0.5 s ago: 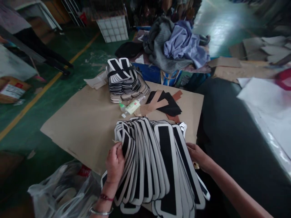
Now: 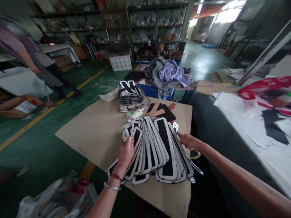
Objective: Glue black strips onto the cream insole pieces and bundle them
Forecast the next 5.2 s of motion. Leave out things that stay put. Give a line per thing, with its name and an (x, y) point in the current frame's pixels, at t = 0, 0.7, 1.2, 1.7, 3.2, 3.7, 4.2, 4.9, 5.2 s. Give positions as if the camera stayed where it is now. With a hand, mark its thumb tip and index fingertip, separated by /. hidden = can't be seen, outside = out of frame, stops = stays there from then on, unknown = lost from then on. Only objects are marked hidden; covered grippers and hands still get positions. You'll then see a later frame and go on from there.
large stack of black-and-cream insole pieces: (152, 150) (152, 151) (153, 150) (152, 156) (145, 145) (144, 149) (148, 154) (149, 152) (151, 152)
cream tying strap: hidden hidden hidden (129, 142) (141, 151) (138, 149) (138, 147) (142, 146) (141, 148)
left hand: (132, 141)/(134, 139) (132, 142)/(134, 141) (130, 141)/(132, 141) (139, 143)/(143, 143) (143, 148)/(144, 152) (139, 145)/(141, 146) (141, 145)/(143, 149) (139, 147)/(143, 147) (140, 147)/(144, 146)
right hand: (174, 136)/(180, 144) (166, 134)/(174, 145) (176, 131)/(175, 133) (155, 138)/(154, 141) (116, 135)/(123, 133) (116, 137)/(123, 135) (119, 141)/(122, 139) (128, 124)/(129, 122) (137, 145)/(139, 141)

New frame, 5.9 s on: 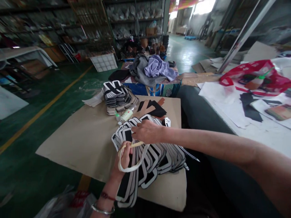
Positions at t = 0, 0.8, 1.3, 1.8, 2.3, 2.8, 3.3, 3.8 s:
large stack of black-and-cream insole pieces: (148, 154) (149, 148) (147, 154) (140, 158) (144, 153) (142, 153) (141, 150) (140, 151)
cream tying strap: (130, 146) (138, 145) (128, 148) (126, 149) (130, 151) (129, 150) (130, 148) (128, 150)
left hand: (129, 143)/(130, 150) (132, 143)/(132, 149) (129, 144)/(132, 151) (126, 145)/(127, 152) (128, 150)/(130, 152) (129, 154)/(132, 147) (128, 152)/(128, 144) (118, 154)/(121, 162)
right hand: (137, 137)/(137, 138) (189, 141)/(180, 143) (132, 144)/(135, 144) (132, 153)/(133, 153) (131, 136)/(135, 134) (128, 142)/(128, 146) (131, 142)/(131, 144) (144, 138)/(146, 142)

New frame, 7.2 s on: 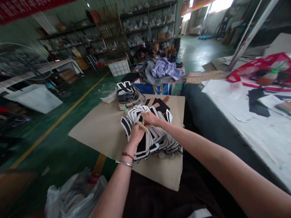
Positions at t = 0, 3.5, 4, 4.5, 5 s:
large stack of black-and-cream insole pieces: (149, 134) (134, 122) (142, 135) (144, 138) (142, 140)
cream tying strap: (143, 125) (129, 125) (127, 125) (134, 131) (132, 134)
left hand: (147, 125)/(147, 125) (127, 127)/(128, 135) (137, 131)/(137, 134) (135, 129)/(135, 133) (132, 131)/(132, 132)
right hand: (140, 112)/(144, 119) (140, 112)/(147, 119) (125, 114)/(135, 121) (157, 102)/(158, 109) (161, 118)/(158, 122)

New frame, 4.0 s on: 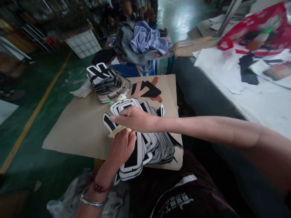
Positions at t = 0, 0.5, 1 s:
cream tying strap: (118, 130) (128, 132) (127, 135)
left hand: (132, 132)/(133, 134) (129, 131)/(130, 133) (126, 133)/(126, 132)
right hand: (110, 118)/(129, 125) (152, 88)/(154, 98) (155, 105)/(153, 110)

